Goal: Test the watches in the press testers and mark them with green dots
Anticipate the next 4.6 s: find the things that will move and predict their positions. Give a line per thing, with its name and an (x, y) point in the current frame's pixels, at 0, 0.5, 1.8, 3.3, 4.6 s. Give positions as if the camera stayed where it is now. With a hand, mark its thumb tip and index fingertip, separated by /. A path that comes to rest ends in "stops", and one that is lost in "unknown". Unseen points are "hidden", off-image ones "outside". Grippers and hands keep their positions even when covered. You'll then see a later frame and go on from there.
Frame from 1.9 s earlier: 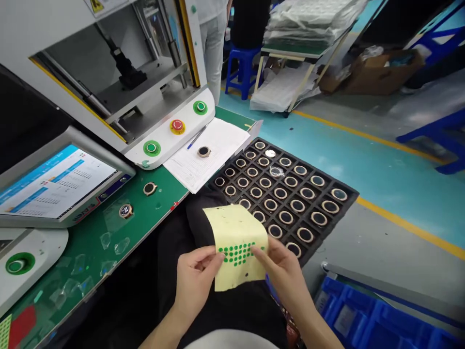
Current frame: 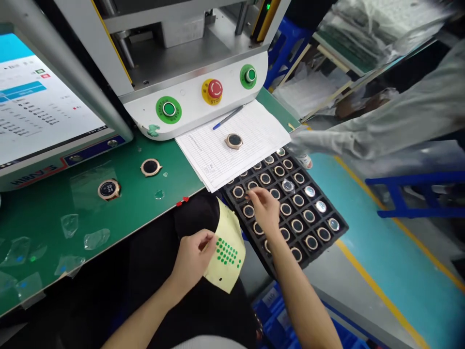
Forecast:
yellow sheet of green dot stickers: (225, 249) (227, 236) (226, 236) (230, 240) (225, 243)
left hand: (218, 241)/(217, 252) (219, 227)/(214, 236) (222, 227)/(217, 244) (220, 223)/(216, 234) (225, 230)/(217, 234)
right hand: (249, 193)/(246, 198) (227, 177)/(231, 176) (226, 231)/(223, 236) (236, 196)/(240, 188) (228, 235)/(225, 238)

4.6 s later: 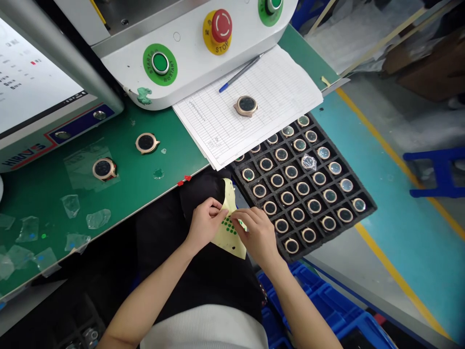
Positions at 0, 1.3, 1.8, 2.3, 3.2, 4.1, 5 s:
yellow sheet of green dot stickers: (230, 223) (240, 216) (233, 218) (234, 221) (236, 222) (240, 221) (233, 217)
left hand: (230, 210)/(222, 214) (233, 206)/(221, 214) (233, 210)/(225, 215) (233, 210)/(225, 215) (235, 209)/(227, 214) stops
right hand: (233, 215)/(231, 218) (255, 205)/(254, 209) (237, 216)/(234, 220) (238, 219)/(233, 222) (276, 210)/(274, 217) (268, 208)/(272, 203) (241, 220)/(236, 222)

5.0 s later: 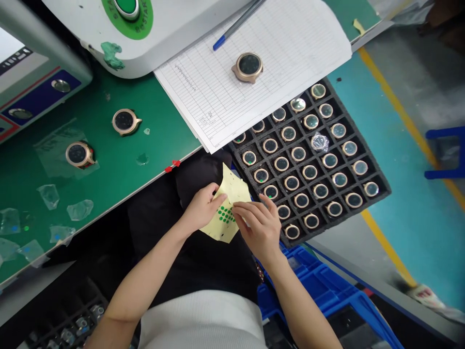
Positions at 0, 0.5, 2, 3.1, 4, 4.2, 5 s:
yellow sheet of green dot stickers: (227, 207) (228, 205) (230, 210) (225, 229) (235, 233) (228, 256) (229, 253)
left hand: (229, 195)/(224, 200) (229, 193)/(226, 199) (234, 201)/(236, 199) (238, 219)/(232, 217) (242, 244)/(247, 236) (244, 255)/(253, 266) (249, 274)/(264, 286)
right hand: (236, 209)/(230, 211) (236, 208)/(232, 210) (238, 212)/(234, 211) (237, 227)/(238, 216) (252, 258)/(250, 262) (249, 260)/(244, 266) (251, 272)/(252, 284)

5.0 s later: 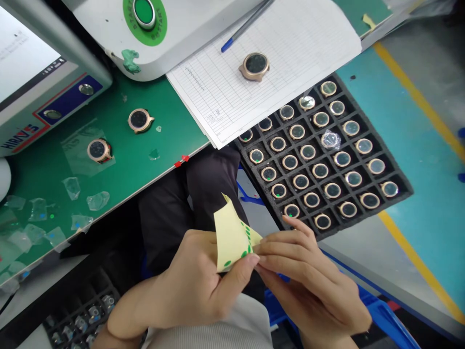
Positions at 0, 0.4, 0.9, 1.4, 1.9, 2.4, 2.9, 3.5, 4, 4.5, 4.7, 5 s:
yellow sheet of green dot stickers: (235, 239) (236, 232) (241, 218) (242, 213) (247, 215) (242, 220) (241, 222) (247, 226) (255, 219) (254, 222) (247, 224) (248, 223)
left hand: (254, 257)/(269, 270) (252, 252)/(267, 265) (243, 207)/(242, 212) (243, 196)/(243, 203) (250, 205)/(234, 220) (248, 205)/(228, 218) (248, 213)/(228, 228) (250, 206)/(231, 220) (253, 200)/(235, 216) (250, 201)/(233, 217) (246, 199)/(231, 215) (245, 196)/(229, 214)
right hand: (257, 259)/(257, 268) (255, 255)/(254, 262) (314, 233)/(311, 239) (308, 228)/(311, 236) (251, 210)/(247, 209) (250, 212)/(247, 215) (253, 225)/(250, 225) (345, 213)/(339, 221) (327, 216)/(325, 223) (258, 209)/(255, 207) (253, 211)/(249, 211) (252, 210)/(249, 213)

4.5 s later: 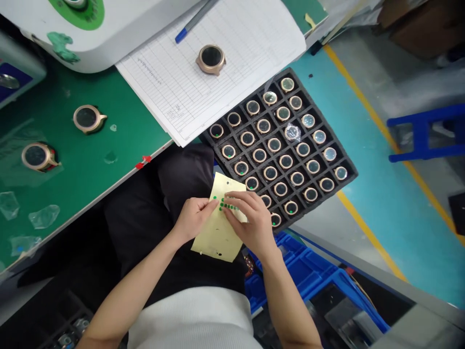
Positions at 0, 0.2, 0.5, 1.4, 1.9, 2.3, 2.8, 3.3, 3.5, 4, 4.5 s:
yellow sheet of green dot stickers: (222, 220) (216, 223) (217, 222) (220, 219) (221, 220) (220, 223) (218, 227) (217, 226) (223, 223) (221, 224) (216, 230)
left hand: (218, 199)/(203, 217) (214, 197)/(201, 216) (212, 195)/(199, 215) (214, 196)/(204, 214) (216, 196)/(203, 213) (218, 203)/(204, 218) (215, 214)/(204, 224) stops
right hand: (224, 207)/(222, 205) (221, 209)/(217, 210) (220, 208)/(217, 211) (264, 196)/(262, 200) (284, 187)/(281, 193) (225, 209)/(224, 211) (220, 210)/(216, 213) (223, 211)/(220, 213) (269, 178)/(266, 184) (269, 172)/(271, 179) (218, 203)/(215, 206)

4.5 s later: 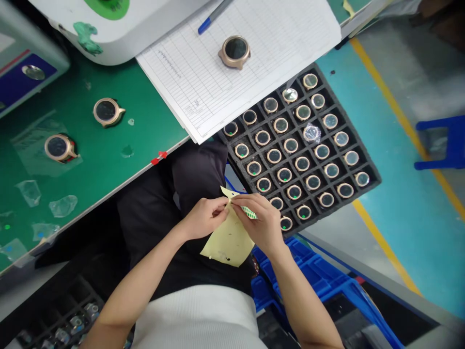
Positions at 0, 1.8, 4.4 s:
yellow sheet of green dot stickers: (230, 230) (227, 257) (30, 47)
left hand: (230, 211)/(222, 218) (229, 220)/(218, 227) outside
right hand: (234, 203)/(230, 205) (270, 153)/(271, 154) unknown

